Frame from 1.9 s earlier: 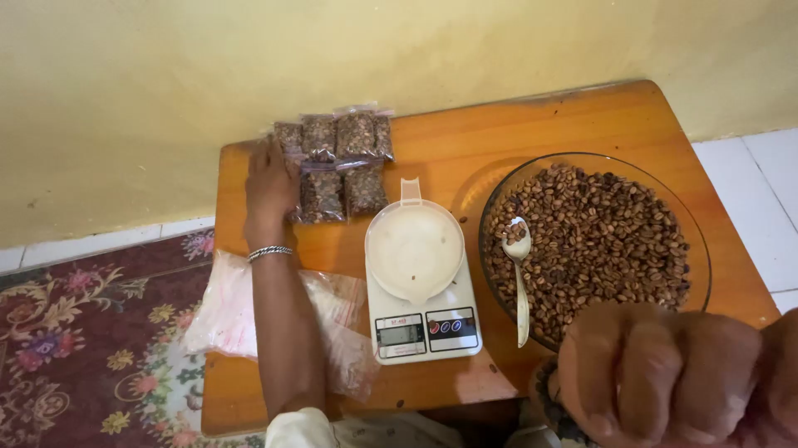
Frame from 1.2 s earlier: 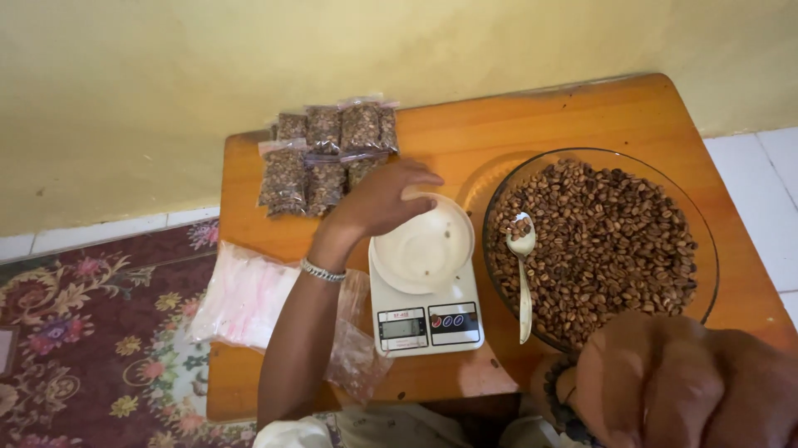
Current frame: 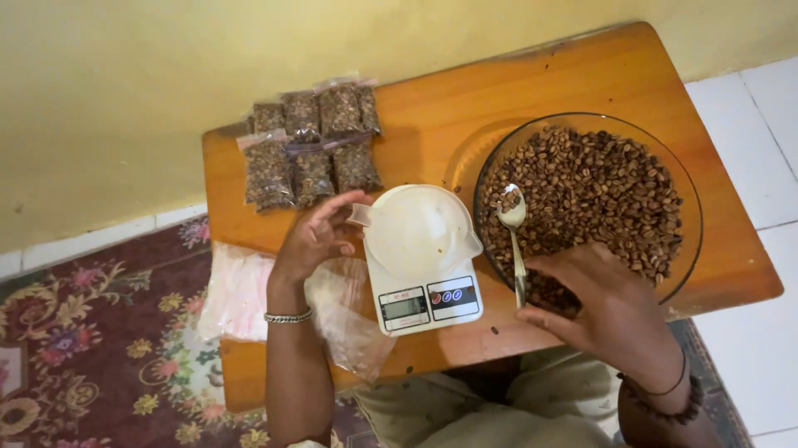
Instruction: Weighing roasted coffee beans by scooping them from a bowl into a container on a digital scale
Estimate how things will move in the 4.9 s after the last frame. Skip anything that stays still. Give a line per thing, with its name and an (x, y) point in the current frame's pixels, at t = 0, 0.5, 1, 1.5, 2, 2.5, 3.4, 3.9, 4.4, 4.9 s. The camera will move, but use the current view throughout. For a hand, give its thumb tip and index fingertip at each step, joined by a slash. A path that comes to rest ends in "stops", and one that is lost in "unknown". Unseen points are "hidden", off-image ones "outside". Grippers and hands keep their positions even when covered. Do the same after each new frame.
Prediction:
metal spoon: (515, 240) (531, 250) (544, 260) (571, 256) (493, 274) (583, 255) (546, 261) (553, 256) (552, 253) (546, 258)
left hand: (357, 248)/(362, 195) (368, 242)/(365, 196) (367, 245)/(368, 214) (359, 240)/(364, 206) (356, 224)/(368, 209) (358, 222)/(368, 208) (348, 221)/(366, 206) (358, 224)/(361, 207) stops
right hand: (518, 319)/(531, 263) (537, 291)/(532, 274) (556, 285)/(559, 272) (628, 287)/(612, 267) (520, 296)/(508, 282) (617, 281)/(609, 259) (602, 284)/(587, 271) (596, 288)/(591, 267) (581, 275)/(566, 256) (604, 295)/(589, 269)

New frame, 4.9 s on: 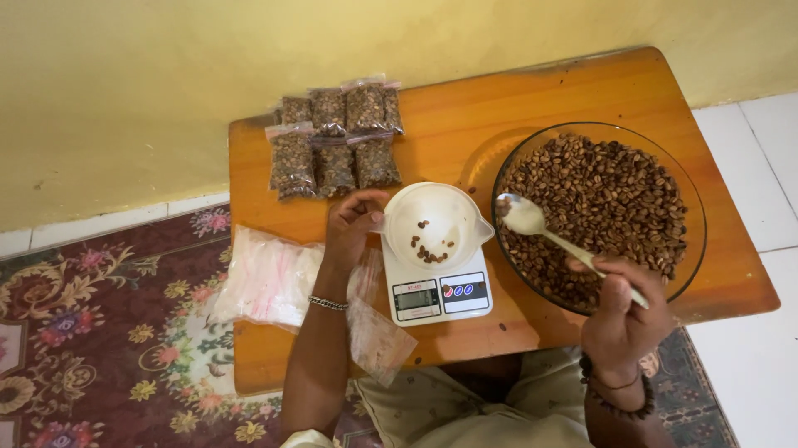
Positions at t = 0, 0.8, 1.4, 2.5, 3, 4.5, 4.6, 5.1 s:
metal spoon: (565, 245) (594, 231) (579, 241) (567, 239) (562, 241) (560, 247) (552, 249) (573, 242)
left hand: (382, 214)/(383, 198) (374, 207)/(383, 197) (375, 208)/(384, 197) (358, 195)/(374, 184) (347, 183)/(364, 189) stops
right hand: (617, 283)/(602, 262) (605, 250)/(600, 240) (614, 267)/(602, 251) (605, 254)/(582, 244) (626, 288)/(603, 264) (573, 260)/(559, 263) (567, 261)/(549, 260) (620, 271)/(593, 258)

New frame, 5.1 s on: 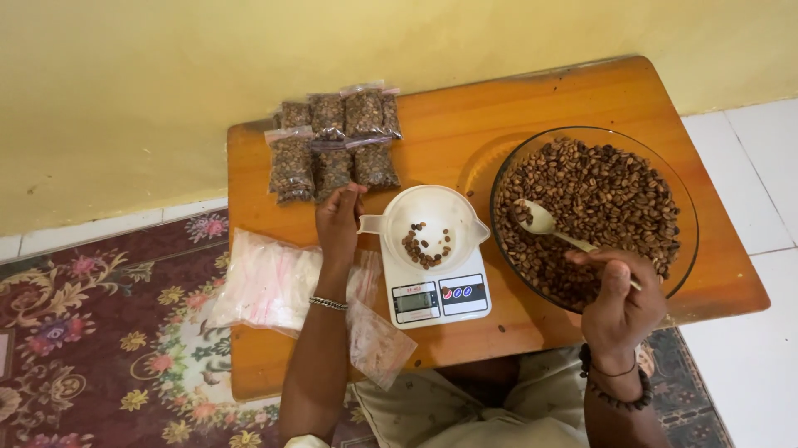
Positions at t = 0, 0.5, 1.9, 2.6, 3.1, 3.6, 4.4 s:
metal spoon: (571, 240) (567, 242) (542, 230) (547, 251) (563, 249) (518, 252) (555, 259)
right hand: (618, 267)/(591, 256) (641, 278)/(610, 266) (593, 263)/(571, 245) (571, 271)/(553, 255) (609, 280)/(588, 264) (565, 300)/(545, 280) (585, 285)/(566, 272)

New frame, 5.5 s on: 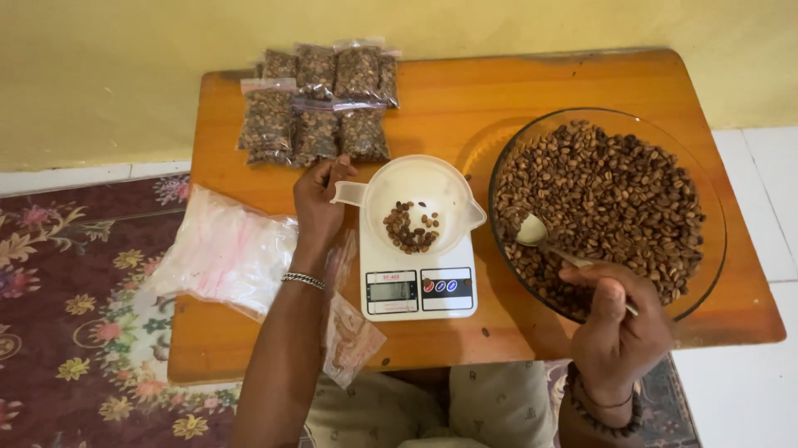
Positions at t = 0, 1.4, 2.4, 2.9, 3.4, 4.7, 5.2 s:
metal spoon: (567, 258) (522, 233) (591, 254) (491, 250) (579, 282) (555, 263) (566, 256)
left hand: (345, 157)/(355, 178) (343, 159)/(354, 179) (349, 165)/(347, 192) (346, 163)/(360, 177) stops
right hand: (615, 284)/(585, 272) (566, 294)/(545, 266) (659, 292)/(625, 272) (538, 275)/(506, 264) (641, 342)/(626, 298) (618, 330)/(588, 292) (612, 313)/(587, 279)

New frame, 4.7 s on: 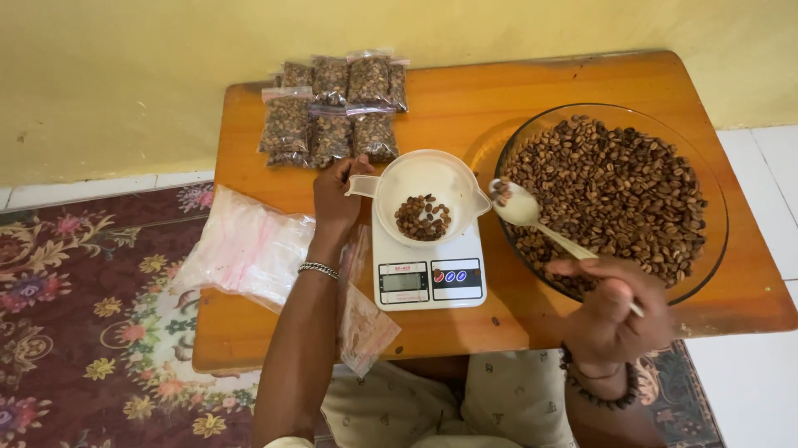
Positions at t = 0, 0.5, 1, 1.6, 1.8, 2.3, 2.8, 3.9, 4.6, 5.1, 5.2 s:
metal spoon: (557, 239) (568, 233) (555, 234) (564, 228) (534, 224) (561, 226) (617, 242) (568, 241) (571, 240) (543, 237) (561, 235)
right hand: (619, 297)/(590, 267) (612, 281)/(589, 255) (590, 258)/(572, 245) (618, 283)/(592, 256) (581, 283)/(558, 259) (609, 283)/(595, 256) (653, 281)/(637, 254) (624, 273)/(597, 258) (658, 310)/(627, 276) (607, 312)/(586, 272) (629, 296)/(599, 257)

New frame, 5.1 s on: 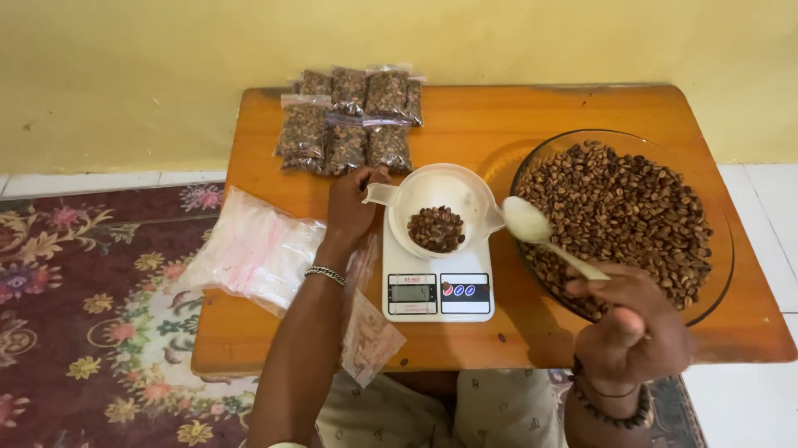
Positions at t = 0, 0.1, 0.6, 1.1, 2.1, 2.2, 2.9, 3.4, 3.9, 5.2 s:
metal spoon: (561, 254) (580, 253) (573, 250) (554, 249) (563, 243) (565, 241) (531, 241) (514, 246) (518, 244) (567, 238)
left hand: (384, 170)/(391, 184) (384, 168)/(391, 185) (382, 170)/(391, 183) (384, 170)/(391, 183) (385, 172)/(391, 181) (384, 172)/(391, 182) (373, 166)/(352, 195) (353, 159)/(345, 185) (336, 158)/(344, 156) (365, 159)/(369, 188)
right hand: (626, 330)/(603, 291) (649, 316)/(615, 277) (616, 276)/(590, 266) (596, 328)/(558, 293) (606, 269)/(580, 258) (611, 273)/(586, 257) (569, 308)/(545, 280) (521, 313)/(511, 285) (519, 314)/(522, 295) (618, 294)/(592, 272)

